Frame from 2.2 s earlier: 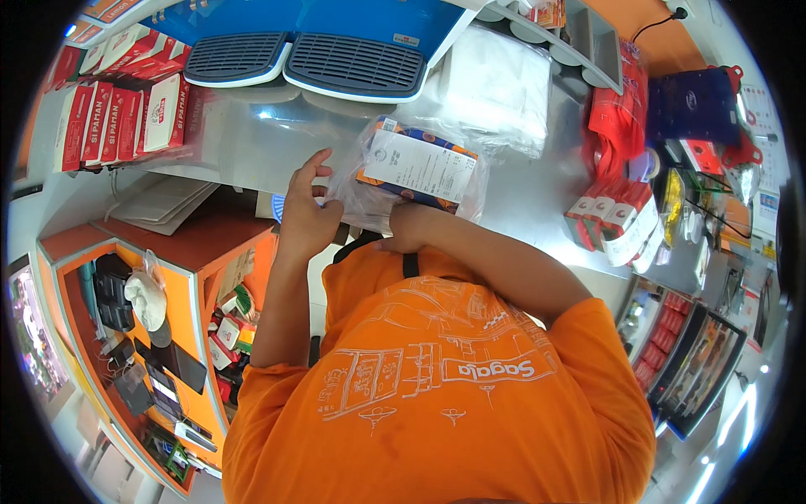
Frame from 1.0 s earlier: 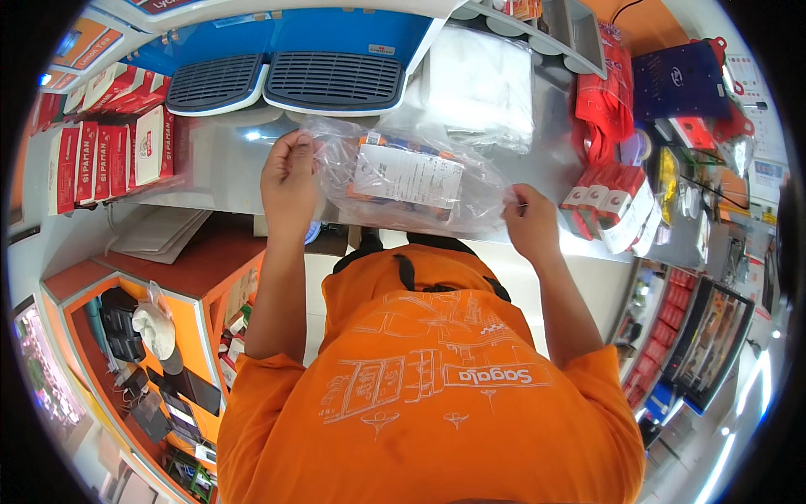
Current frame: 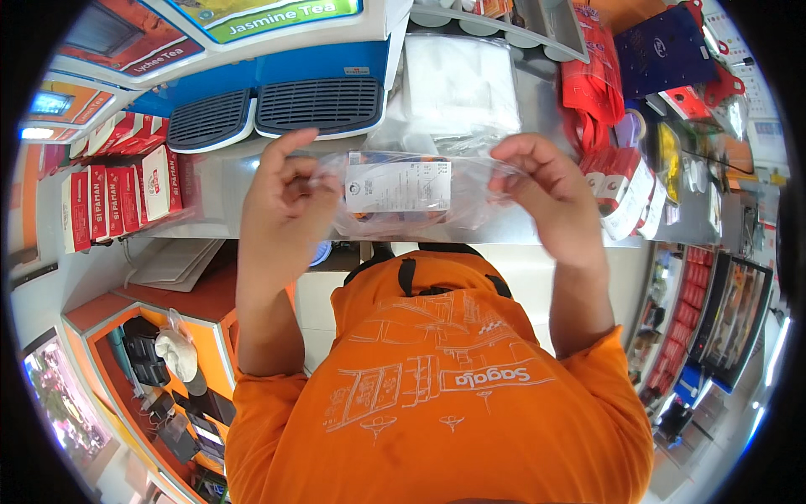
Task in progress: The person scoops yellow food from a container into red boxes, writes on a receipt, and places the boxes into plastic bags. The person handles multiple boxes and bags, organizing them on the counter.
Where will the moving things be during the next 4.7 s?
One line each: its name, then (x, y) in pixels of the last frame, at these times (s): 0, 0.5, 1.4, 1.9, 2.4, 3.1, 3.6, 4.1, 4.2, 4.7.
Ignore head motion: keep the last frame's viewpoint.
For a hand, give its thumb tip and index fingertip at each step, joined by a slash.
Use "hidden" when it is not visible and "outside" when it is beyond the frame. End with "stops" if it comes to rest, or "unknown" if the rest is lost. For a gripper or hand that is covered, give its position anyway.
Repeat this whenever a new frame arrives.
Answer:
orange and blue box with receipt in a clear plastic bag: (398, 189) (416, 194) (445, 173) (347, 189) (347, 222) (430, 189) (432, 182) (409, 198) (406, 200) (393, 200)
left hand: (331, 183)/(316, 134) (423, 212)/(397, 127) (335, 151)/(336, 144) (274, 154)/(258, 121) (311, 231)/(297, 239) (414, 196)/(396, 187) (425, 201)/(422, 181) (401, 231)/(393, 213) (400, 226)/(388, 209) (403, 223)/(388, 199)
right hand: (507, 187)/(496, 149) (414, 165)/(391, 122) (491, 252)/(520, 136) (421, 178)/(367, 196) (515, 10)/(513, 12) (575, 6)/(574, 5) (606, 19)/(608, 18) (449, 141)/(448, 133) (435, 148)/(433, 143) (409, 185)/(406, 182)

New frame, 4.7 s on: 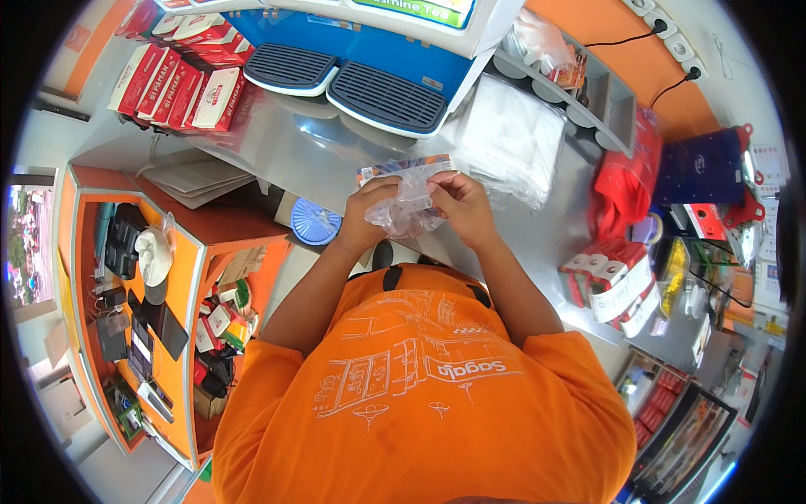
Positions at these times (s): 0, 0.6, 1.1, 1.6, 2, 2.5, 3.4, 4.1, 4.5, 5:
orange and blue box with receipt in a clear plastic bag: (409, 195) (418, 194) (407, 195) (410, 179) (397, 183) (395, 179) (404, 178) (405, 183) (385, 167) (288, 135)
left hand: (409, 221)/(405, 193) (401, 222)/(402, 200) (400, 208)/(399, 190) (390, 184)/(391, 186) (383, 180)/(390, 184) (391, 184)/(393, 181) (392, 177)/(394, 177) (391, 184)/(390, 179) (338, 146)/(337, 143) (273, 161)/(238, 156)
right hand: (428, 188)/(427, 185) (455, 187)/(451, 183) (416, 199)/(410, 192) (400, 217)/(395, 210) (401, 188)/(402, 184) (399, 182)/(399, 180) (403, 188)/(402, 185) (403, 183)/(403, 181) (372, 238)/(373, 239) (501, 153)/(495, 141)

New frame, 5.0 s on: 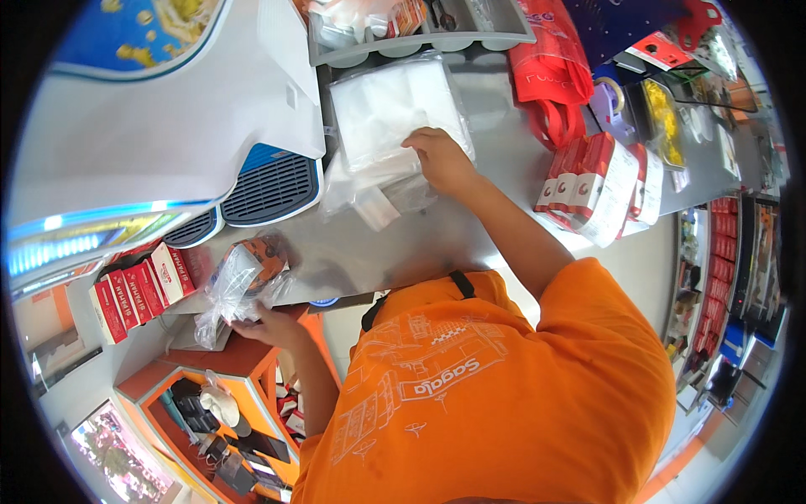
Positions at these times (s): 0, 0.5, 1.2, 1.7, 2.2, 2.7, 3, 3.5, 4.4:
empty clear plastic bag: (393, 116) (389, 124) (468, 136) (464, 222) (427, 263) (482, 311) (485, 321) (486, 311) (433, 224)
left hand: (254, 304)/(230, 318) (387, 161)/(373, 136) (414, 165)/(419, 130) (382, 229)/(395, 220) (407, 265)/(412, 260) (476, 315)/(472, 309) (480, 327)/(469, 315) (407, 327)/(378, 310) (392, 263)/(379, 238)
right hand: (420, 148)/(407, 142) (397, 151)/(392, 145) (562, 98)/(549, 89) (568, 181)/(563, 177) (417, 296)/(427, 259) (485, 328)/(481, 314) (500, 323)/(499, 316) (542, 291)/(552, 256) (461, 209)/(486, 184)

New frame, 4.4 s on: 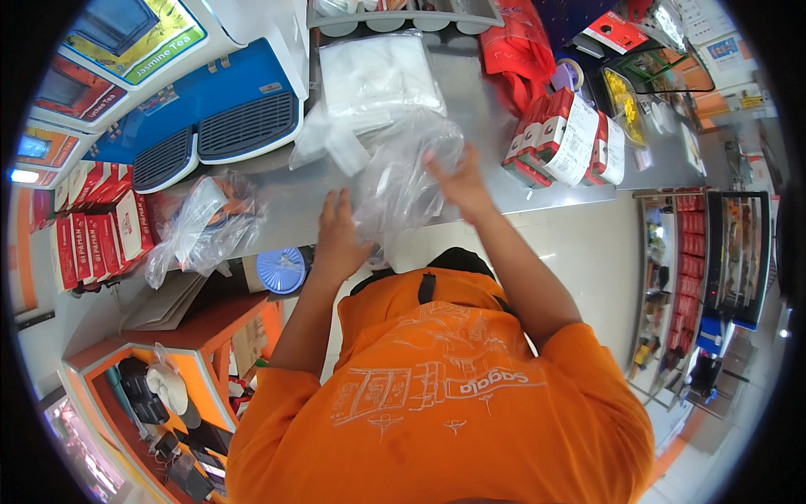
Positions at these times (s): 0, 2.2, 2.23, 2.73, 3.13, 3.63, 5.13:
empty clear plastic bag: (403, 176) (410, 186) (410, 185) (397, 166) (401, 166) (408, 179) (421, 191)
stack of red boxes with long receipt: (553, 139) (553, 139) (553, 139) (553, 139) (553, 139) (553, 139) (558, 204)
left hand: (358, 223)/(346, 192) (393, 235)/(398, 187) (393, 232)/(399, 181) (374, 210)/(388, 150) (369, 204)/(383, 149) (378, 191)/(386, 185) (488, 181)/(521, 183)
right hand: (430, 169)/(455, 150) (423, 227)/(405, 191) (423, 226)/(406, 186) (414, 220)/(397, 204) (419, 203)/(404, 173) (545, 207)/(544, 200) (563, 162)/(536, 181)

